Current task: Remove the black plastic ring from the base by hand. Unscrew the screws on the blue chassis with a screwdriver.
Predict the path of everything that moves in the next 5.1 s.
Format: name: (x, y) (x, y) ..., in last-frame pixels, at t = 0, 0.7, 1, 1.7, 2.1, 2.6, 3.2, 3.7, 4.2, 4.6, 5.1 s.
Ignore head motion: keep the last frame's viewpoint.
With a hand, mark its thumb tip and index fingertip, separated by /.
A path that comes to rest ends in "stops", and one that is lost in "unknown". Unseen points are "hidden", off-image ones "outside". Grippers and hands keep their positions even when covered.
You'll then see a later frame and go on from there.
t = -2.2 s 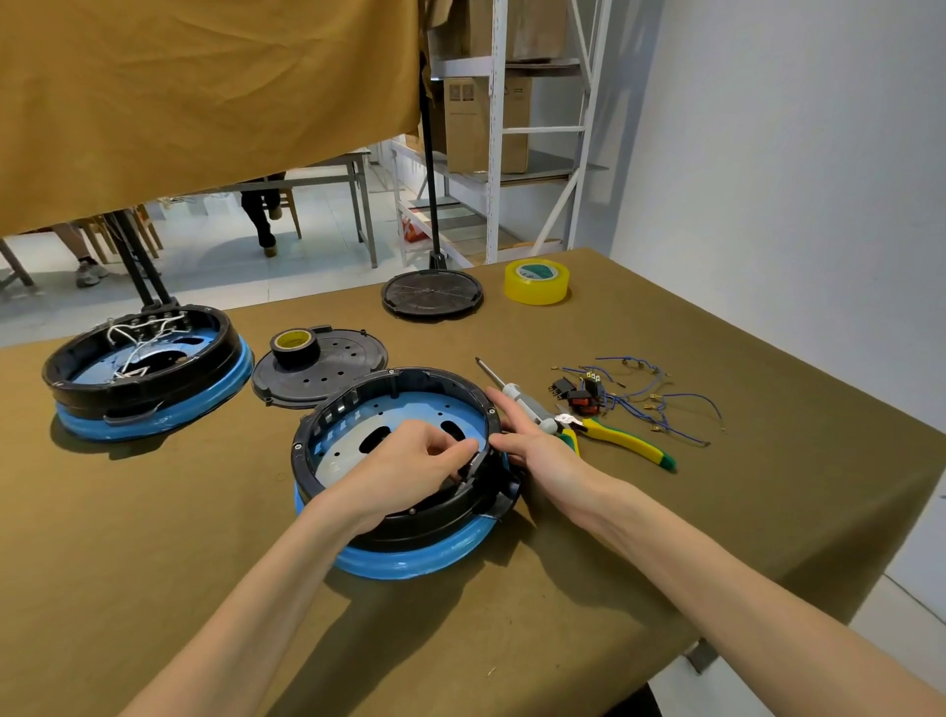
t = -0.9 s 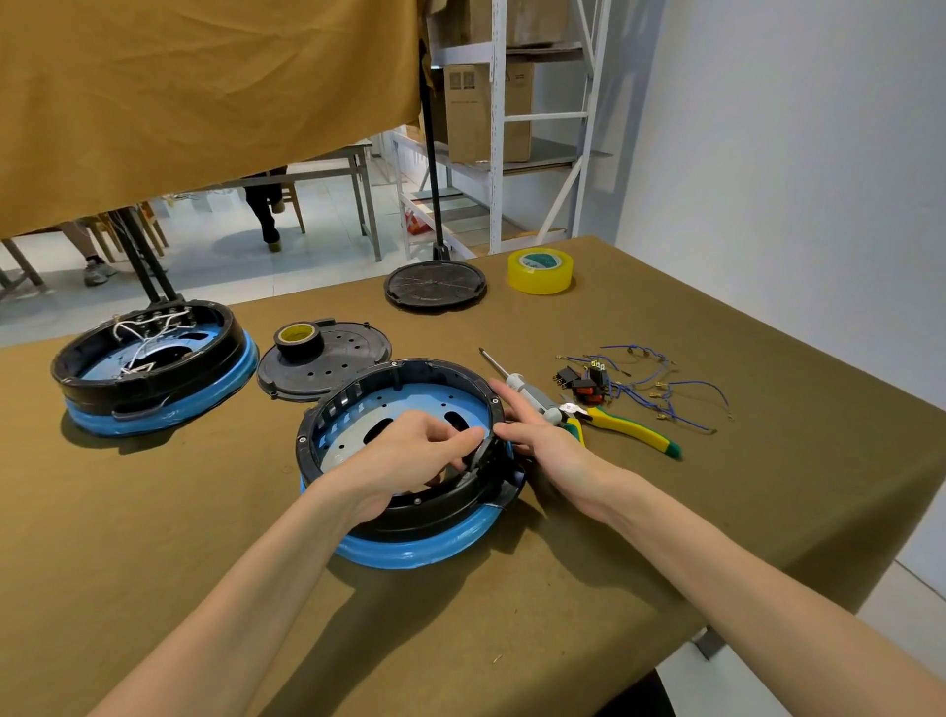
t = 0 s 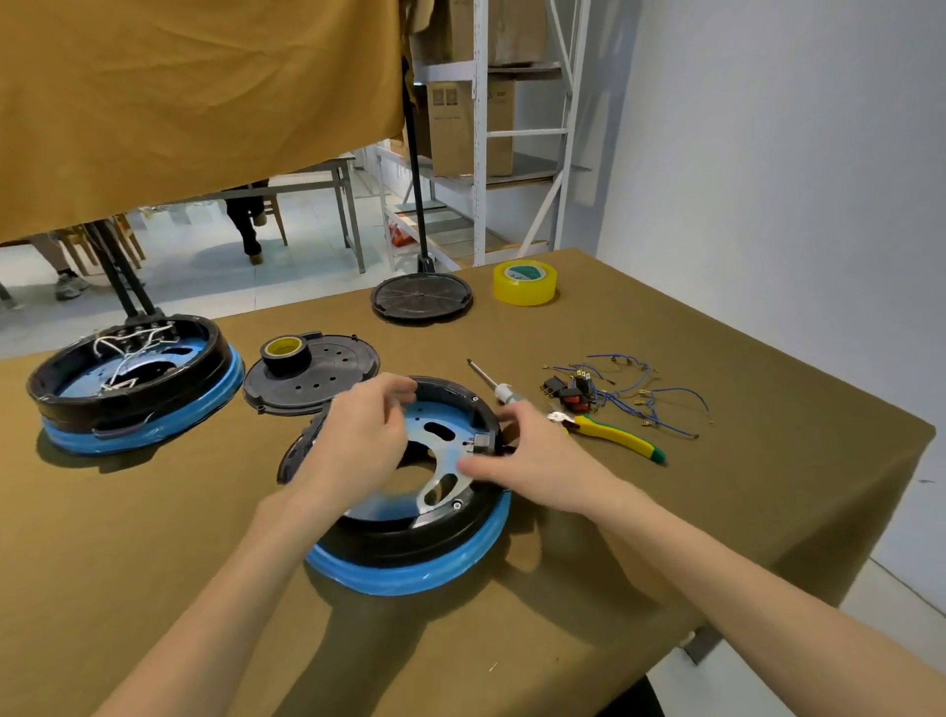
blue round chassis with black ring: (399, 485) (482, 553) (484, 555) (483, 554) (482, 547) (481, 540) (458, 527) (439, 488) (413, 401) (402, 363) (424, 402)
gray and white screwdriver: (506, 395) (506, 395) (506, 395) (506, 395) (506, 395) (506, 395) (506, 395) (523, 365) (537, 354) (525, 355) (556, 366)
small black plastic part: hidden (452, 427) (453, 429) (447, 418) (486, 362) hidden hidden hidden hidden hidden hidden
left hand: (392, 398)/(411, 372) (435, 436)/(443, 412) (417, 435)/(435, 420) (411, 435)/(425, 419) (411, 433)/(423, 419) (416, 432)/(429, 435) (380, 428)/(390, 429) (342, 412)/(356, 423) (331, 353)/(321, 334) (397, 363)/(330, 289) (478, 468)/(481, 390)
right hand: (458, 453)/(485, 417) (463, 420)/(482, 459) (447, 412)/(439, 447) (440, 400)/(429, 435) (477, 354)/(475, 381) (589, 365)/(623, 372) (596, 400)/(592, 387) (522, 357)/(533, 396) (505, 348)/(509, 388) (493, 356)/(486, 360) (524, 364)/(522, 385)

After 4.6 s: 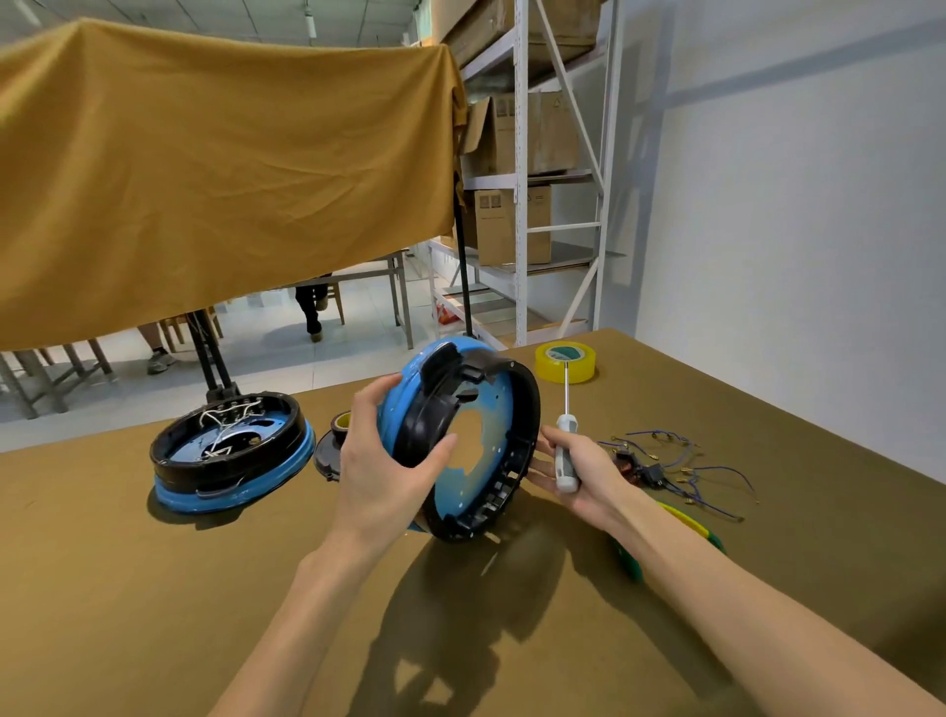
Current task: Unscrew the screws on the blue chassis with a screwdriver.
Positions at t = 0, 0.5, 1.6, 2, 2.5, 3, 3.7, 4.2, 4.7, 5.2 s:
blue round chassis with black ring: (458, 438) (475, 473) (482, 503) (492, 521) stops
gray and white screwdriver: (566, 432) (595, 443) (496, 435) (450, 416) (408, 431) (409, 433) (404, 442) stops
left hand: (457, 438)/(406, 377) (525, 537)/(527, 463) (396, 499)/(383, 473) (396, 493)/(403, 483) (390, 498)/(398, 485) (392, 497)/(390, 482) (405, 501)/(393, 484) stops
right hand: (537, 433)/(531, 435) (566, 440)/(564, 459) (479, 393)/(479, 383) (448, 352)/(434, 384) (400, 365)/(390, 404) (399, 358)/(388, 406) (372, 403)/(390, 397) (384, 435)/(406, 417) (381, 421)/(425, 413) (360, 415)/(436, 412)

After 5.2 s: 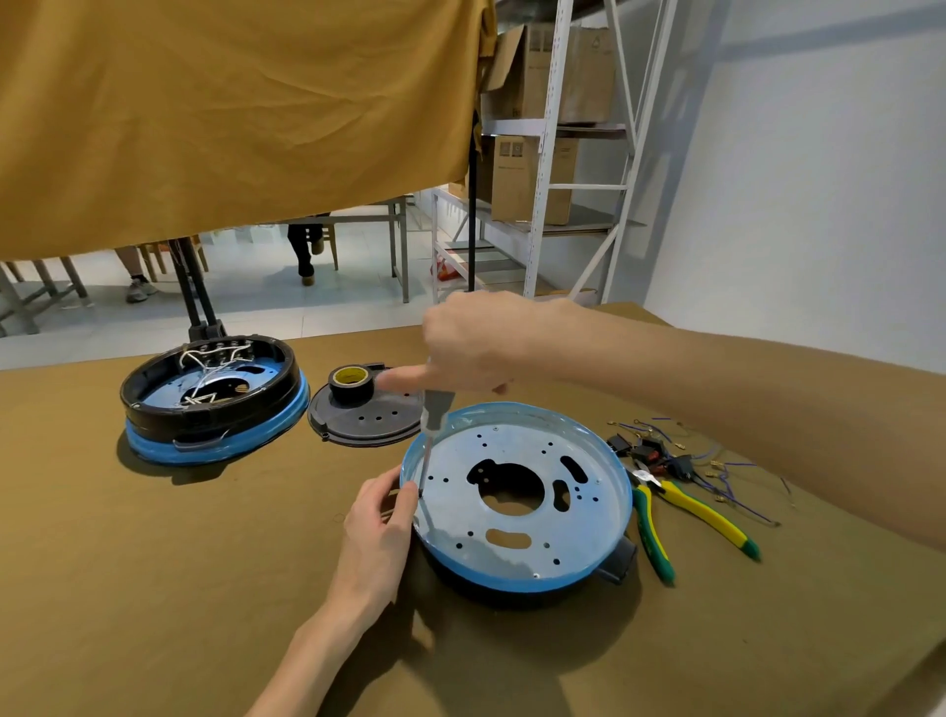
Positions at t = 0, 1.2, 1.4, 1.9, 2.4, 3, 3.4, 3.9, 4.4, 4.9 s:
blue round chassis with black ring: (516, 500) (544, 534) stops
gray and white screwdriver: (433, 415) (453, 441) (456, 448) (448, 444) (462, 440) (444, 442) (438, 452) (444, 448) (441, 448) (451, 445)
left hand: (410, 475)/(401, 454) (426, 488)/(433, 474) (428, 489)/(448, 476) (425, 483)/(453, 489) (427, 487)/(448, 485) (425, 484)/(447, 474) (423, 484)/(448, 475) (424, 485)/(448, 481) (423, 486)/(449, 479) (426, 477)/(447, 482)
right hand: (378, 378)/(466, 381) (413, 415)/(467, 395) (457, 451)/(438, 417) (413, 425)/(428, 385) (421, 389)/(472, 369) (451, 418)/(434, 417) (444, 456)/(404, 425) (404, 415)/(437, 380) (416, 416)/(436, 410) (461, 443)/(415, 407)

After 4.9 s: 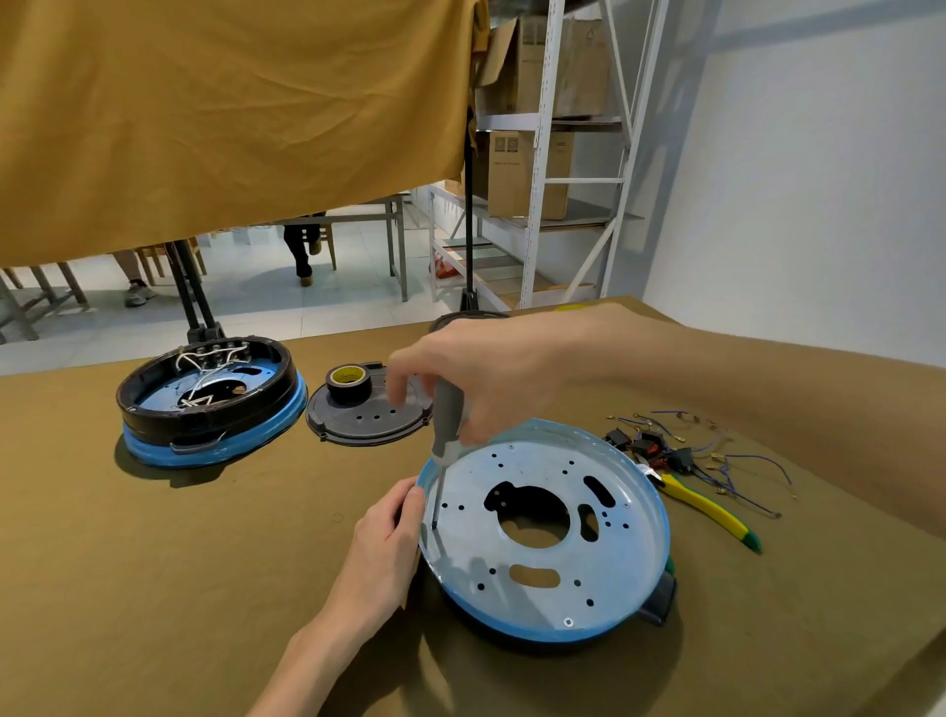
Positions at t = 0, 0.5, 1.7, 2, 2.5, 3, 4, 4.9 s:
gray and white screwdriver: (446, 442) (450, 445) (500, 432) (460, 425) (449, 430) (436, 430) (467, 450) (666, 459)
left hand: (423, 475)/(445, 479) (422, 482)/(444, 480) (449, 497)/(460, 488) (443, 497)/(457, 492) (435, 503)/(450, 493) (433, 490)/(446, 476) (461, 496)/(452, 494) (426, 491)/(418, 458)
right hand: (456, 440)/(410, 404) (402, 423)/(451, 396) (482, 395)/(508, 405) (432, 387)/(469, 394) (416, 389)/(453, 397) (399, 406)/(444, 394) (411, 433)/(464, 393) (650, 469)/(670, 474)

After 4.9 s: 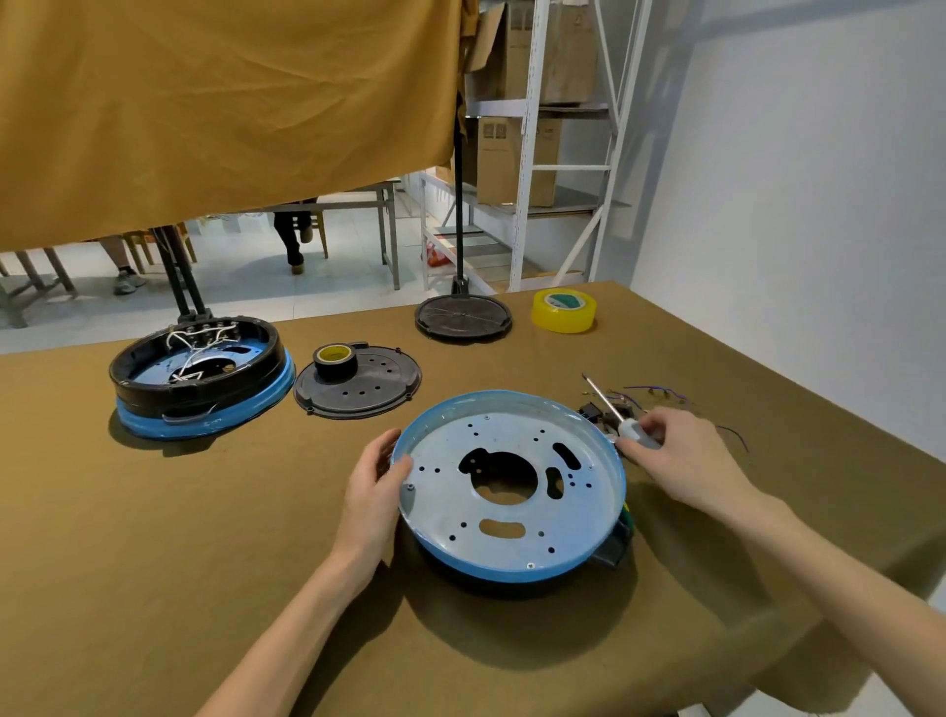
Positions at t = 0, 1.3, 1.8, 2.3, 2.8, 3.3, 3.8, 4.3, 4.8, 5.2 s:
blue round chassis with black ring: (508, 488) (475, 481) (479, 482) (501, 475) (501, 466) (502, 452) (492, 472) (498, 453) (545, 383) (525, 376)
left hand: (404, 456)/(397, 426) (356, 438)/(395, 451) (362, 441)/(377, 493) (399, 439)/(412, 469) (394, 445)/(405, 458) (368, 435)/(396, 433) (405, 454)/(411, 472) (389, 437)/(410, 441) (475, 327)/(492, 316) (512, 380)/(536, 318)
right hand: (613, 435)/(632, 440) (370, 471)/(382, 468) (371, 478)/(374, 474) (399, 454)/(398, 452) (403, 427)/(406, 432) (427, 406)/(414, 397) (410, 482)/(411, 428) (416, 396)/(402, 421) (523, 355)/(512, 330) (564, 377)/(542, 358)

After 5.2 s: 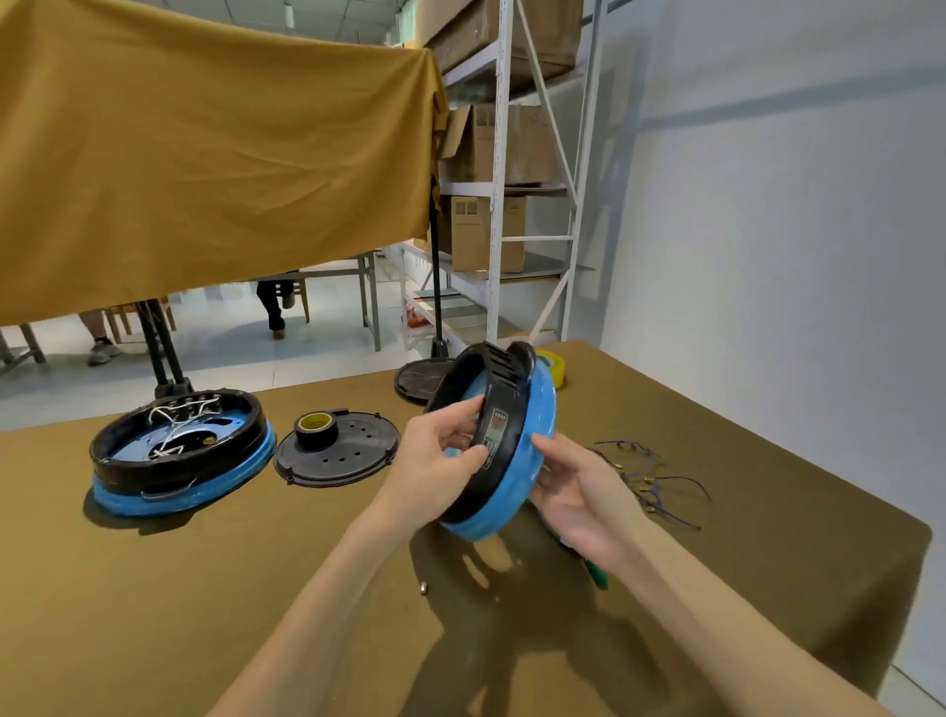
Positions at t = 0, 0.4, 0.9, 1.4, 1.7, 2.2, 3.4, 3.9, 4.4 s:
blue round chassis with black ring: (491, 441) (499, 471) (502, 484) (491, 462) (457, 439) (337, 425) (398, 485) (401, 494) (433, 522)
gray and white screwdriver: hidden hidden hidden (543, 505) (543, 505) (543, 505) (543, 505) (537, 486) (482, 461)
left hand: (480, 444)/(497, 388) (490, 483)/(515, 446) (497, 504)/(522, 469) (457, 464)/(484, 432) (415, 438)/(426, 401) (315, 460)/(315, 423) (331, 507)/(337, 499) (346, 518)/(329, 513) (336, 515)/(340, 512)
right hand: (527, 439)/(506, 423) (530, 510)/(527, 487) (542, 525)/(537, 507) (533, 555)/(525, 527) (501, 537)/(498, 533) (426, 576)/(411, 554) (548, 469)/(547, 471) (540, 486)/(546, 487) (483, 435)/(499, 424)

